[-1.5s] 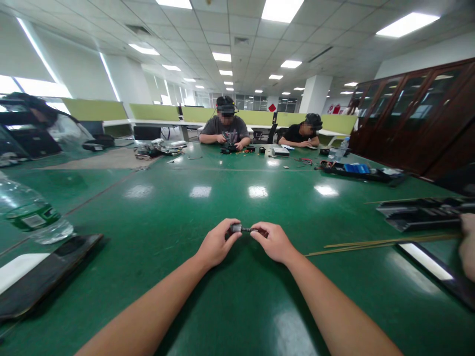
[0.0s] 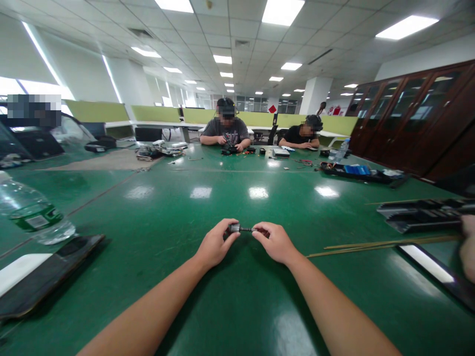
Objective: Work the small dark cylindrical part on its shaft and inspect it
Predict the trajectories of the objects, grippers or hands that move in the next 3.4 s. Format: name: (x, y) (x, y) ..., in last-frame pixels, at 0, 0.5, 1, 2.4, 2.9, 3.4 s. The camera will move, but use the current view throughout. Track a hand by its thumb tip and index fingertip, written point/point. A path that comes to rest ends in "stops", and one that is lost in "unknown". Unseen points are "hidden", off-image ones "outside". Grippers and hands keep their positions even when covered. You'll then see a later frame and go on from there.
dark cylindrical part with shaft: (235, 228) (235, 228) (235, 229) (215, 228) (171, 255) (74, 315)
left hand: (237, 233)/(239, 223) (237, 233)/(239, 223) (236, 234)/(240, 221) (220, 231)/(219, 222) unknown

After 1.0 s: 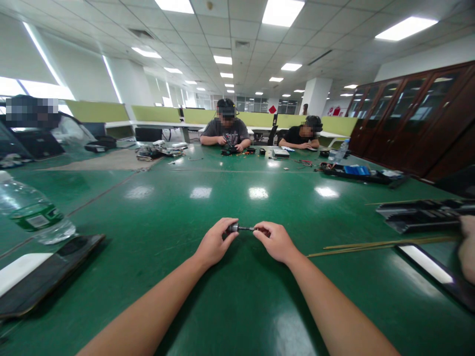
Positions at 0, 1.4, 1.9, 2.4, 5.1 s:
dark cylindrical part with shaft: (235, 228) (214, 227) (171, 254) (76, 313) hidden
left hand: (236, 233)/(240, 221) (220, 231)/(219, 222) unknown
right hand: (257, 232)/(254, 231) (261, 230)/(258, 230) (258, 231)/(256, 232) (258, 228)/(254, 230) (253, 229)/(246, 237)

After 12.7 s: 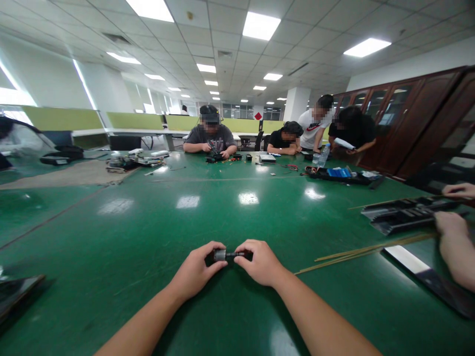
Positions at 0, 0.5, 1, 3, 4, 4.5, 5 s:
right hand: (237, 259)/(235, 256) (239, 258)/(237, 255) (241, 256)/(239, 254) (229, 259)/(219, 278) unknown

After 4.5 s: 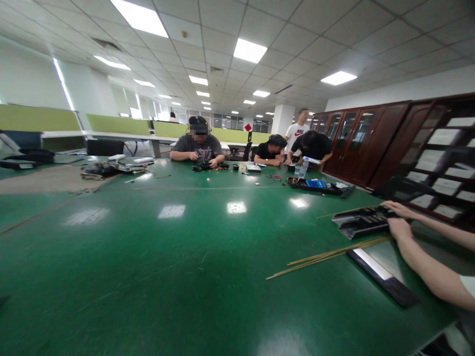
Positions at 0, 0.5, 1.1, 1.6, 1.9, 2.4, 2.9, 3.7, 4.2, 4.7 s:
dark cylindrical part with shaft: hidden (130, 255) (202, 256) (204, 253) (203, 254) (202, 254) stops

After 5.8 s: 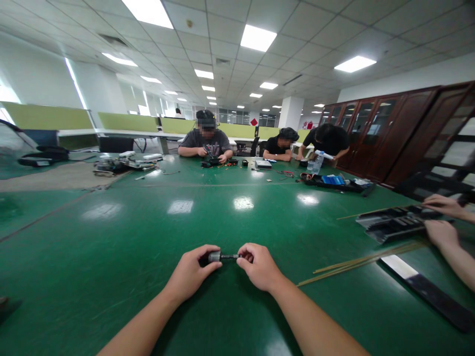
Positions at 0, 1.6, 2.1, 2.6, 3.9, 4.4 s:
small metal ring: (238, 256) (250, 236) (247, 239) (236, 249) hidden hidden
right hand: (240, 259)/(239, 258) (255, 233)/(250, 245) (252, 234)/(246, 244) (244, 247)/(235, 254) stops

